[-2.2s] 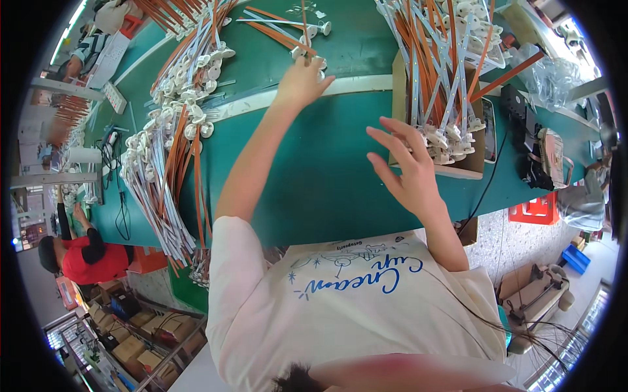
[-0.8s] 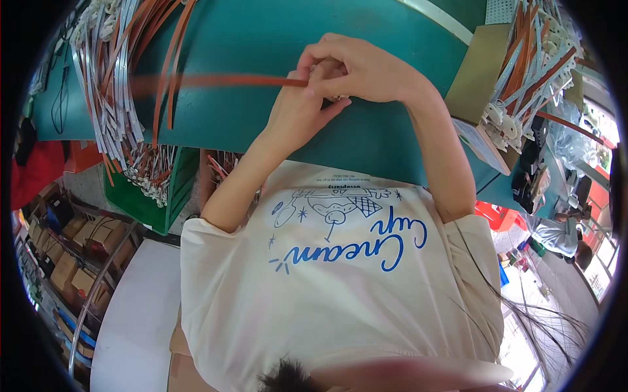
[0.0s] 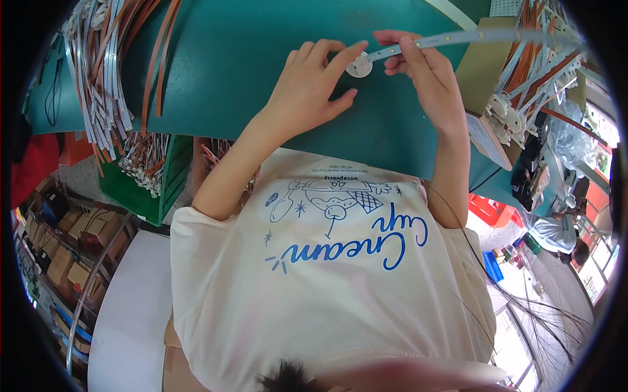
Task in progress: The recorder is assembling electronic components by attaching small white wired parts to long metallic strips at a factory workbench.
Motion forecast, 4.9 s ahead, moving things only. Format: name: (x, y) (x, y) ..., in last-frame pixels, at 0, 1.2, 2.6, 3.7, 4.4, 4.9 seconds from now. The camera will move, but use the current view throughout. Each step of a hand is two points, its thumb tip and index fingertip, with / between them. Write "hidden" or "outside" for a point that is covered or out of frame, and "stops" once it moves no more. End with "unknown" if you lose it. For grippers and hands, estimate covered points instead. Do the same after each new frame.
LED strip with white round cap: (471, 36) (489, 70) (502, 60) outside (530, 74) (514, 61)
LED strip with white round cap: hidden hidden hidden hidden (479, 34) (287, 16)
left hand: (346, 85)/(358, 49) (365, 77)/(357, 57) (363, 70)/(365, 64) outside (479, 139)/(517, 117) (290, 130)/(308, 106)
right hand: (401, 40)/(380, 38) (388, 58)/(395, 56) (384, 57)/(392, 58) (509, 134)/(518, 118) (500, 143)/(509, 131) (495, 135)/(509, 130)

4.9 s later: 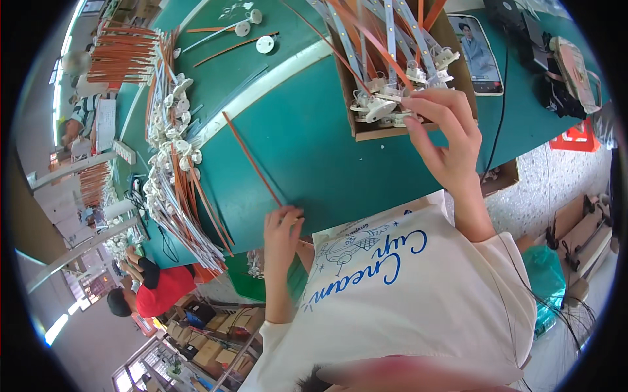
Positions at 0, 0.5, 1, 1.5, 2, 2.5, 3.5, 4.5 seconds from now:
LED strip with white round cap: (253, 162) (363, 28) hidden hidden hidden hidden hidden hidden
LED strip with white round cap: (231, 49) (231, 49) (227, 53) (221, 57) (318, 125) (314, 97) (293, 111) (265, 115)
left hand: (302, 222)/(298, 205) (419, 104)/(420, 69) (270, 59)/(257, 47) (272, 49)/(253, 47) (332, 191)/(307, 169) (318, 171)/(306, 160) (313, 163)/(296, 153) (285, 158)/(269, 151)
right hand: (413, 117)/(409, 102) (444, 114)/(448, 102) (456, 108)/(459, 97) (456, 124)/(459, 117) (334, 156)/(321, 176) (314, 157)/(304, 156) (298, 148)/(298, 147) (269, 132)/(274, 129)

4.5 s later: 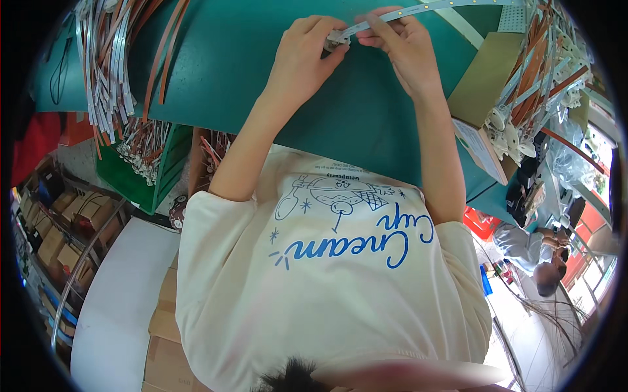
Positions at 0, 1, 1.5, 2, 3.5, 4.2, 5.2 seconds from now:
LED strip with white round cap: (417, 10) (350, 21) (338, 26) (327, 27) (487, 20) hidden hidden
left hand: (343, 47)/(343, 26) (333, 37)/(324, 5) (331, 38)/(322, 8) (334, 36)/(326, 5) (436, 45)/(429, 32) outside unknown
right hand: (372, 15)/(368, 16) (359, 0)/(362, 4) (345, 5)/(356, 10) (339, 6)/(351, 8) (299, 164)/(301, 155) (370, 150)/(364, 142) (372, 146)/(365, 136)

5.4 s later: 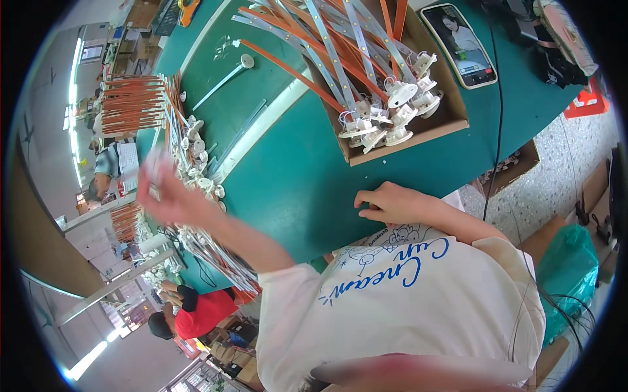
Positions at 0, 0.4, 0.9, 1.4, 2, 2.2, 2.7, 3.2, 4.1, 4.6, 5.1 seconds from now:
LED strip with white round cap: (218, 86) (216, 91) (192, 82) (322, 46) hidden hidden hidden hidden hidden hidden hidden
cardboard box of LED strips: (385, 88) (385, 88) (385, 88) (385, 88) (385, 88) (380, 84) (368, 93) (304, 127) (233, 77) (223, 75) (223, 75)
left hand: (161, 163)/(150, 169) (258, 61)/(237, 62) (217, 74)/(204, 70) (360, 110)/(354, 73) (321, 96)/(285, 70) (353, 100)/(303, 59) (328, 123)/(293, 76) (264, 163)/(244, 138) (191, 82)/(189, 77) (213, 135)/(203, 127) (240, 223)/(230, 218)
right hand: (364, 216)/(361, 211) (363, 212)/(361, 206) (361, 213)/(360, 207) (386, 202)/(381, 190) (427, 110)/(436, 74) (427, 118)/(424, 92) (427, 122)/(445, 80) (332, 145)/(337, 98) (231, 48)/(237, 30) (289, 55)/(289, 43) (330, 127)/(321, 114)

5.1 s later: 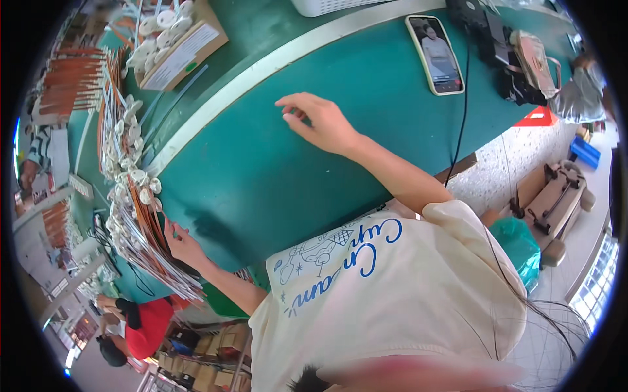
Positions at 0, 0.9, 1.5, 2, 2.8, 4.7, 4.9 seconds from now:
LED strip with white round cap: (165, 230) (167, 263) (389, 147) (376, 71) (361, 68) (303, 83) (311, 75)
left hand: (176, 223)/(165, 218) (141, 241)/(132, 234) (323, 86)/(312, 66) (303, 102)/(293, 88) (311, 101)/(291, 82) (317, 98)/(299, 92) (319, 98)/(301, 86)
right hand: (289, 116)/(281, 102) (286, 126)/(274, 100) (324, 70)/(316, 63) (328, 68)/(312, 90) (335, 71)/(324, 69) (302, 86)/(307, 82) (308, 79)/(314, 76)

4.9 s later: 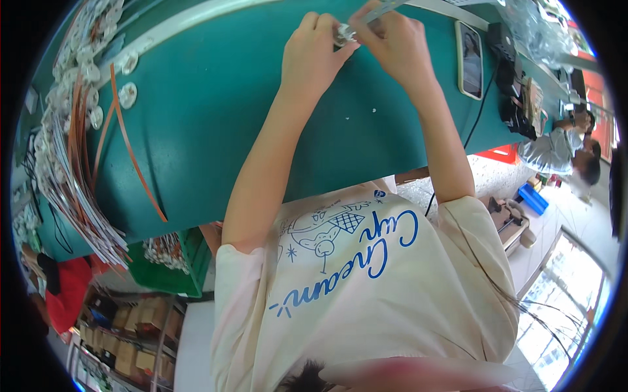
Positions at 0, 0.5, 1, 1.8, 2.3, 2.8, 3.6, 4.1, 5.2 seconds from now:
LED strip with white round cap: (129, 147) (129, 147) (129, 147) (149, 157) (479, 32) (434, 19) (387, 23) (380, 27) (364, 30)
left hand: (344, 46)/(334, 26) (333, 44)/(320, 31) outside (118, 93)/(110, 83) outside (344, 45)/(345, 21) (337, 53)/(335, 36) (346, 62)/(334, 40) (349, 46)/(336, 34)
right hand: (358, 17)/(363, 18) (334, 27)/(336, 26) (327, 30)/(328, 11) (318, 38)/(317, 19) (310, 52)/outside (360, 16)/(350, 17) (370, 17)/(356, 21) (363, 23)/(362, 22) (358, 23)/(358, 23)

